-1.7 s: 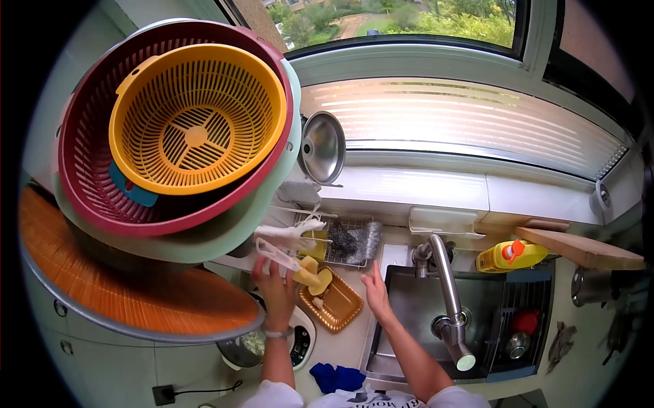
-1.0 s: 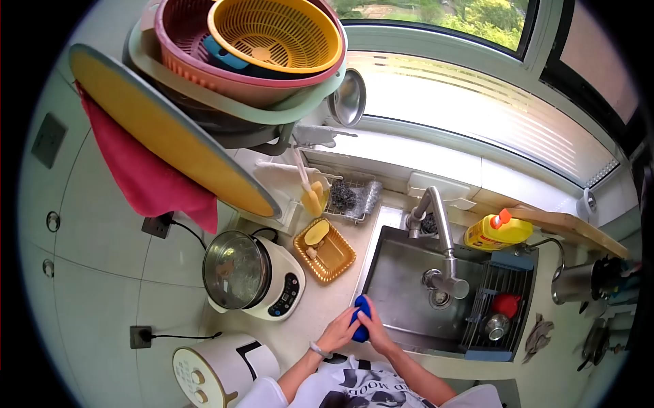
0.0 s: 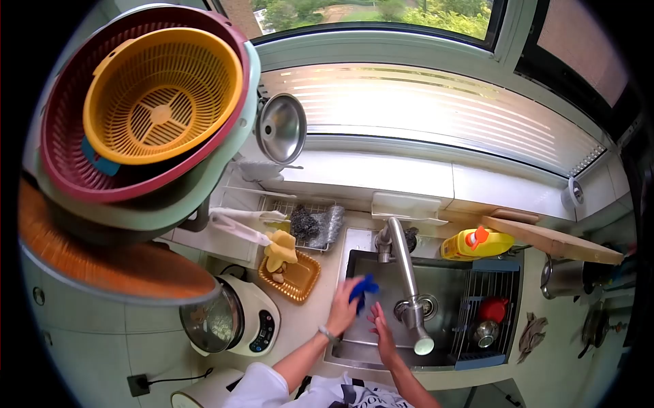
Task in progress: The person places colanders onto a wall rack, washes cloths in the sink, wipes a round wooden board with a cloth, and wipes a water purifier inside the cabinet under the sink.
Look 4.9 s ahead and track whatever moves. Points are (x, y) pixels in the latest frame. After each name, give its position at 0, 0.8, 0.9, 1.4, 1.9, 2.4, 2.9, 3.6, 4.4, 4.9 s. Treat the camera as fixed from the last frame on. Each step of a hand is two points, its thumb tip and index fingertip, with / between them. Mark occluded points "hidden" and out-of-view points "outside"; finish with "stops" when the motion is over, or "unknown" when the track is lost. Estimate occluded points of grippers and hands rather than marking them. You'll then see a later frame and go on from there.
blue cloth: (363, 291) (331, 354) (331, 372) (442, 389) (506, 395) (547, 304) (464, 230) (507, 279) (477, 292) (470, 255)
yellow detergent bottle: (476, 245) (476, 245) (476, 245) (476, 245) (476, 245) (479, 252) (447, 338) (480, 256) (478, 241) (478, 241)
small metal cup with steel scourer: (410, 240) (410, 240) (410, 240) (410, 240) (410, 240) (410, 240) (410, 240) (410, 240) (409, 246) (398, 282)
left hand: (358, 296)/(361, 277) (325, 363)/(337, 348) (330, 380)/(337, 364) (422, 393)/(443, 385) (490, 380)/(500, 364) (492, 266)/(500, 248) (455, 346)/(461, 331) (489, 267)/(497, 249) (424, 262)/(427, 244) (403, 296)/(407, 287)
right hand: (379, 319)/(375, 307) (421, 352)/(412, 349) (431, 361)/(421, 358) (453, 399)/(445, 395) (490, 374)/(501, 361) (521, 293)/(524, 283) (436, 253)/(433, 241) (492, 285)/(490, 274) (466, 301)/(466, 287) (470, 267)/(467, 256)

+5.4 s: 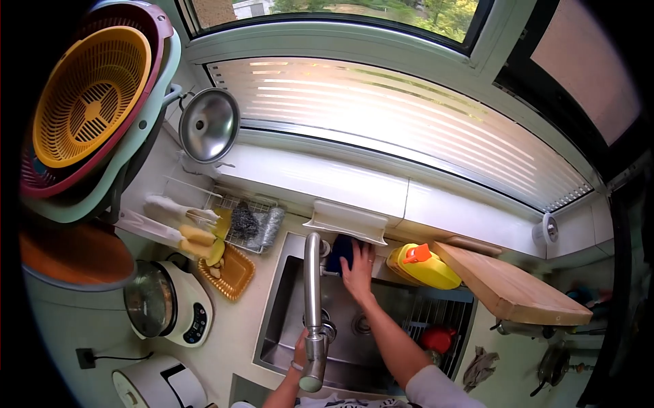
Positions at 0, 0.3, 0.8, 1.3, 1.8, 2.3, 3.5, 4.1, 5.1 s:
blue cloth: (341, 253) (343, 269) (335, 286) (396, 354) (377, 400) outside outside outside outside
small metal cup with steel scourer: (319, 319) (324, 319) (353, 285) (358, 256) stops
left hand: (318, 336)/(315, 330) (323, 340)/(321, 334) (353, 305)/(358, 298) (387, 352)/(388, 338) outside/(337, 395) outside outside outside outside
right hand: (353, 260)/(354, 244) (355, 283)/(345, 273) (366, 301)/(358, 286) (412, 353)/(413, 336) (433, 383)/(424, 380) (452, 405)/(438, 404) outside outside outside

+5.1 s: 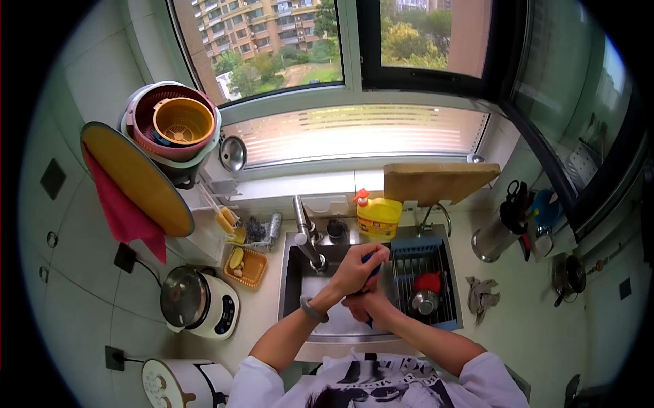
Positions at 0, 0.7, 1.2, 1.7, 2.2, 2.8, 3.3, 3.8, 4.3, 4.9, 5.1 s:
blue cloth: (370, 267) (356, 277) (357, 285) (397, 312) (394, 295) (427, 350) outside outside (362, 370) (347, 400) outside
grey rag: (481, 297) (481, 297) (481, 297) (481, 297) (481, 297) (481, 297) (458, 343) (388, 366) (380, 362) (420, 405) outside
white cabinet door with black handle: hidden hidden hidden hidden hidden hidden (326, 363) (326, 363) (328, 360) (327, 369) (286, 376)
white cabinet door with black handle: hidden hidden hidden hidden hidden hidden (401, 359) (401, 359) (404, 359) (435, 376) (462, 367)
left hand: (387, 252)/(386, 265) (361, 277)/(348, 263) (360, 285)/(354, 282) (402, 321)/(398, 299) (396, 308)/(403, 294) (411, 347)/(421, 345) outside outside (360, 366)/(358, 358) (347, 395)/(342, 391) outside
right hand: (344, 301)/(350, 296) (358, 295)/(366, 276) (363, 313)/(364, 294) (380, 303)/(368, 288) (406, 294)/(403, 276) (438, 306)/(437, 298) (452, 354)/(452, 346) (387, 366)/(393, 359) (375, 363)/(379, 357) (423, 403)/(428, 396) outside/(459, 403)

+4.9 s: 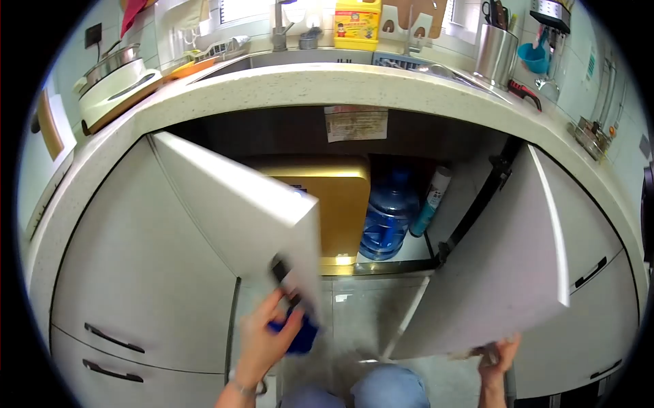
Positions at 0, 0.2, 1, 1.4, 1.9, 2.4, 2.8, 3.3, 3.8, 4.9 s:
blue cloth: (296, 333) (218, 391) (296, 353) (302, 347) (283, 343) (278, 351) (286, 351) (294, 345) (292, 356) (290, 354)
grey rag: (482, 353) (532, 357) (355, 169) (288, 171) (260, 225) (293, 260) (326, 187) (339, 266) (351, 265) (322, 272)
white cabinet door with black handle: (250, 219) (175, 274) (142, 277) stops
white cabinet door with black handle: (496, 270) (521, 272) (407, 252) stops
left hand: (296, 314)/(282, 295) (197, 377)/(175, 364) (290, 365)/(282, 358) (333, 348)/(331, 341) (313, 344)/(310, 338) (308, 353)/(305, 347) (319, 349)/(318, 344) (327, 344)/(325, 339) (325, 356)/(323, 351) (324, 353)/(323, 348)
right hand: (495, 338)/(497, 321) (549, 347)/(546, 336) (356, 192)/(358, 173) (283, 185)/(277, 166) (261, 241)/(254, 230) (300, 275)/(294, 268) (336, 200)/(327, 187) (346, 276)/(339, 270) (362, 273)/(353, 265) (324, 281)/(316, 268)

